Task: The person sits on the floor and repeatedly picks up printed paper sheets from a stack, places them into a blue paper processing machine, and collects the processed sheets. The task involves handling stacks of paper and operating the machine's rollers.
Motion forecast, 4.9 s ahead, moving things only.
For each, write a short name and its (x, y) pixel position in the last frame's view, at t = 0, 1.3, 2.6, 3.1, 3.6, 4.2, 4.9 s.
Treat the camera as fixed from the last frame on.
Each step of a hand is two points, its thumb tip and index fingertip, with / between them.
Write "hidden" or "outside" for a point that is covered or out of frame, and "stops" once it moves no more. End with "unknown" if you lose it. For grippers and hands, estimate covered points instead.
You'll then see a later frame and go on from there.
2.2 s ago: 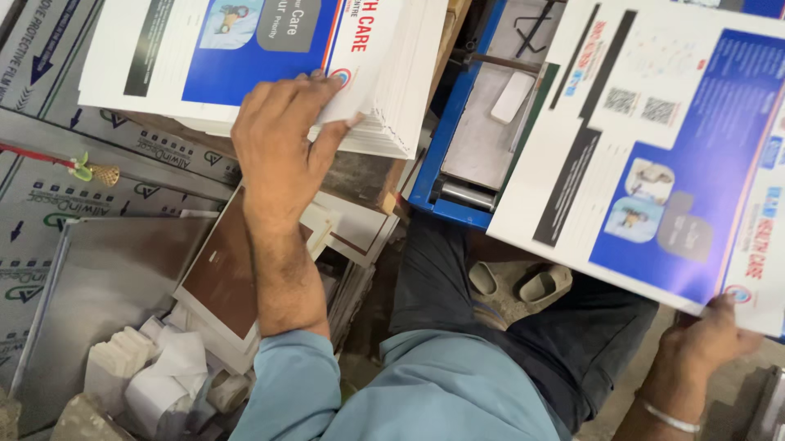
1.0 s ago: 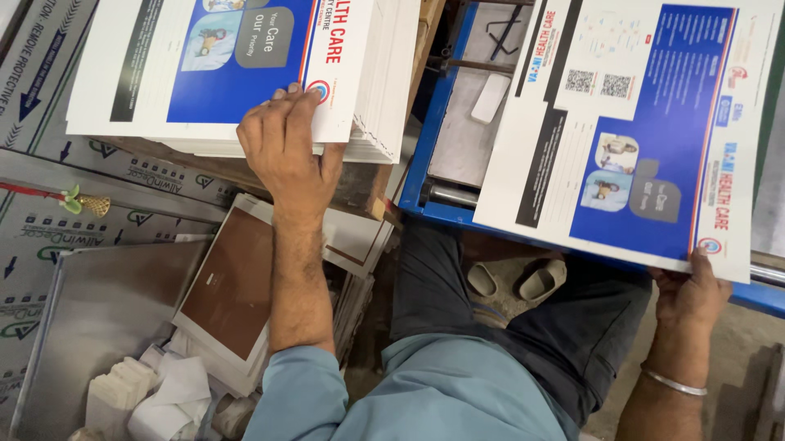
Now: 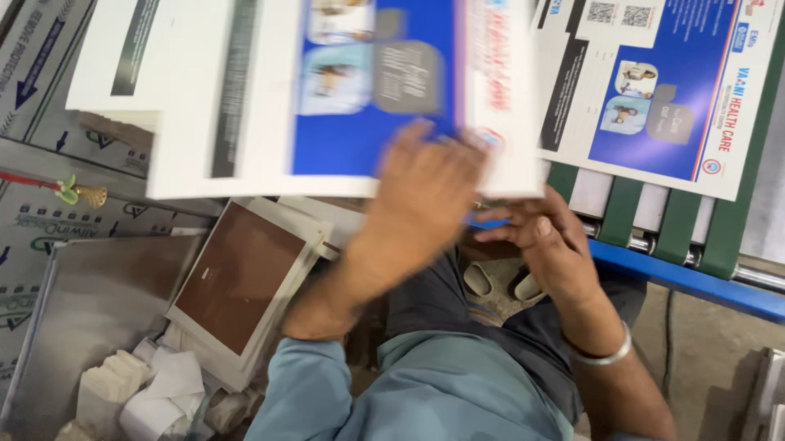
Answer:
printed health care sheet: (350, 80) (629, 143) (638, 117) (665, 82) stops
printed health care sheet: (123, 51) (215, 52) (222, 48) (189, 45) (442, 85) (648, 132) (618, 163)
printed health care sheet: hidden hidden hidden (333, 55) (333, 55) (229, 60) (229, 55)
left hand: (466, 198)/(473, 153) (320, 88)/(309, 57) (332, 93)/(318, 64) (280, 75)/(286, 49) (530, 266)/(528, 195) (328, 112)/(326, 84) (347, 119)/(314, 79)
right hand: (545, 218)/(524, 177) (710, 285)/(726, 271) (707, 271)/(693, 265) (648, 254)/(640, 242) (588, 194)/(583, 167) (736, 260)/(756, 250) (695, 311)/(711, 293)

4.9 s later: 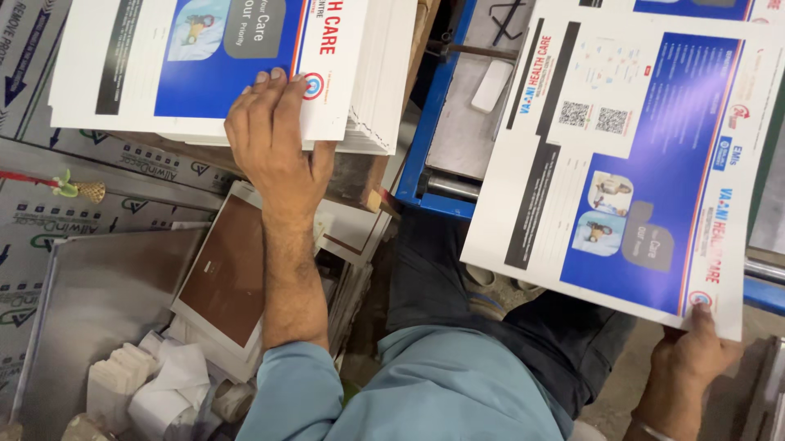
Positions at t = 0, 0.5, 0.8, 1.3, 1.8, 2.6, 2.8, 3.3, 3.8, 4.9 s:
printed health care sheet: (623, 165) (638, 163) (635, 133) (639, 95) (639, 95) (639, 95) (639, 95) (639, 95) hidden hidden
printed health care sheet: (206, 59) (207, 51) (204, 52) (212, 61) (366, 112) (640, 135) (631, 146) (620, 178) (623, 165) (651, 73)
printed health care sheet: hidden hidden hidden hidden (102, 74) (193, 62) (197, 72) (205, 58) (205, 56) (205, 52)
left hand: (336, 122)/(301, 79) (312, 106)/(305, 77) (313, 103)/(304, 74) (309, 116)/(304, 75) (512, 241)/(513, 172) (324, 98)/(308, 50) (311, 102)/(308, 73) (330, 98)/(302, 69) (331, 102)/(301, 73) (286, 117)/(293, 78)
right hand: (700, 304)/(716, 285) (705, 295)/(719, 280) (707, 256)/(720, 241) (693, 265)/(690, 257) (564, 227)/(538, 171) (739, 279)/(756, 269) (718, 282)/(739, 263) (700, 313)/(712, 296) (698, 302)/(713, 285) (662, 251)/(654, 241)

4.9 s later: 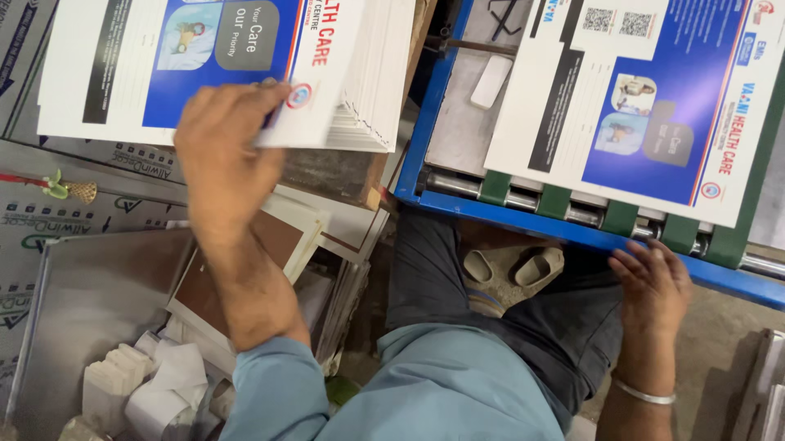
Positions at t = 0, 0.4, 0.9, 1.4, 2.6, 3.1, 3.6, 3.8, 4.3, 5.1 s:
printed health care sheet: (196, 64) (344, 99) (560, 106) (636, 126) (612, 144) (622, 107) stops
printed health care sheet: hidden (95, 54) (95, 54) (201, 55) (202, 68) (198, 72) (309, 100) (352, 137) (613, 119) (610, 178)
printed health care sheet: hidden hidden hidden hidden hidden hidden (61, 92) (61, 92) (166, 67) (186, 61)
left hand: (278, 128)/(284, 89) (467, 220)/(474, 163) (363, 134)/(324, 73) (321, 110)/(304, 75) (313, 106)/(302, 85) (309, 123)/(297, 90) (443, 203)/(436, 143) (515, 269)/(526, 208) (314, 114)/(298, 69) (331, 111)/(292, 65)
right hand: (659, 251)/(652, 241) (537, 232)/(514, 184) (670, 201)/(693, 179) (717, 260)/(733, 238) (707, 263)/(722, 247) (699, 271)/(697, 265) (569, 236)/(558, 199) (555, 208)/(551, 171) (717, 224)/(739, 206) (685, 311)/(700, 297)

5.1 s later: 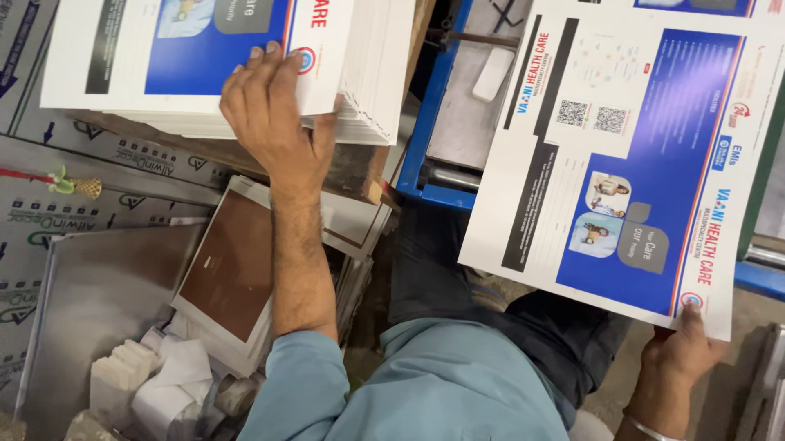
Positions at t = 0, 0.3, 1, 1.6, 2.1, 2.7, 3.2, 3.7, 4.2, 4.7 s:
printed health care sheet: (619, 165) (617, 184) (623, 121) (661, 29) (661, 29) (661, 29) (661, 29) (661, 29) (661, 29) hidden
printed health care sheet: (196, 49) (193, 50) (162, 37) outside (106, 16) (98, 30) (168, 162) (603, 79) (624, 141) (646, 90)
printed health care sheet: hidden hidden hidden hidden hidden hidden (39, 35) (39, 35) outside (178, 8)
left hand: (338, 103)/(298, 57) (333, 107)/(294, 57) (339, 104)/(297, 47) (337, 84)/(296, 37) (327, 82)/(286, 34) (291, 94)/(278, 42) (479, 223)/(486, 168) (347, 140)/(292, 79) (314, 86)/(285, 48) (292, 60)/(283, 57)
right hand: (692, 304)/(708, 290) (685, 323)/(705, 305) (717, 244)/(727, 227) (666, 279)/(663, 272) (628, 280)/(620, 271) (607, 262)/(597, 252) (525, 230)/(499, 215) (705, 210)/(725, 187) (702, 271)/(722, 257) (713, 228)/(714, 218)

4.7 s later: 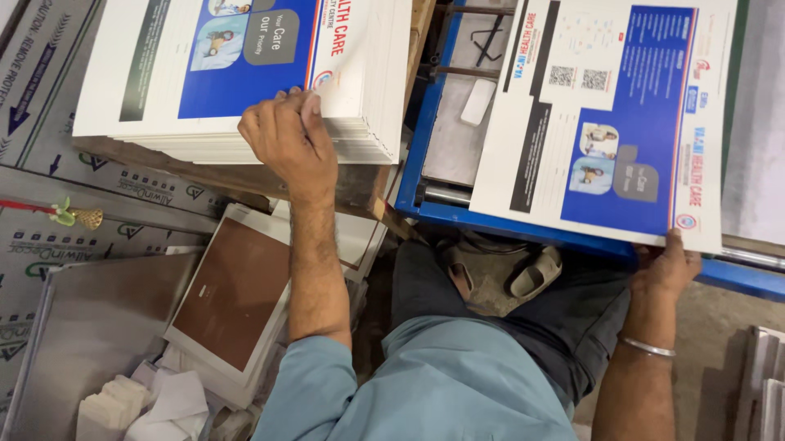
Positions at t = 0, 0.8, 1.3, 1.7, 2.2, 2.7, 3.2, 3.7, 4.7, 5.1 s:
printed health care sheet: (607, 113) (597, 69) (602, 22) outside outside outside outside hidden hidden hidden
printed health care sheet: (221, 59) (197, 71) (197, 41) (212, 45) (484, 59) (614, 76) (590, 104) (593, 73) (600, 48) (600, 48)
printed health care sheet: hidden hidden hidden (327, 62) (327, 62) (244, 50) (243, 62) (235, 52) (259, 75) (197, 75)
left hand: (314, 98)/(304, 95) (321, 104)/(299, 95) (316, 117)/(296, 101) (280, 106)/(275, 86) (514, 247)/(510, 201) (343, 137)/(338, 95) (331, 138)/(323, 112) (280, 141)/(276, 103) (322, 161)/(315, 122) (242, 105)/(240, 78)
right hand: (676, 227)/(676, 219) (583, 187)/(613, 166) (570, 143)/(596, 124) (549, 182)/(546, 170) (592, 163)/(594, 144) (693, 188)/(711, 179) (671, 220)/(678, 206) (666, 199)/(663, 192) (655, 232)/(655, 227) (589, 186)/(577, 177)

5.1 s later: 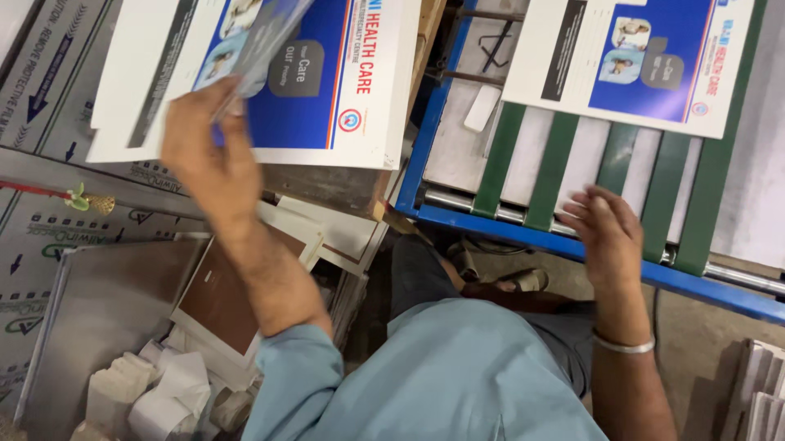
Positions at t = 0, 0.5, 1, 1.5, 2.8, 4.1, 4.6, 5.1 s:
printed health care sheet: (196, 74) (526, 93) (624, 100) (609, 144) (611, 83) hidden hidden hidden
printed health care sheet: (325, 74) (325, 74) (237, 64) (278, 53) (201, 85) (611, 122) (596, 163) (605, 126)
printed health care sheet: hidden hidden hidden hidden (327, 85) (234, 88) (240, 78) (242, 82)
left hand: (242, 106)/(240, 79) (419, 211)/(397, 163) (337, 145)/(334, 119) (341, 152)/(327, 119) (260, 121)/(257, 86) (354, 138)/(320, 113) (345, 136)/(322, 116) (344, 133)/(323, 117)
right hand: (600, 200)/(588, 189) (634, 171)/(648, 145) (690, 208)/(709, 205) (659, 262)/(676, 246) (598, 197)/(584, 184) (687, 234)/(704, 219) (661, 291)/(675, 278) (675, 235)/(685, 224)

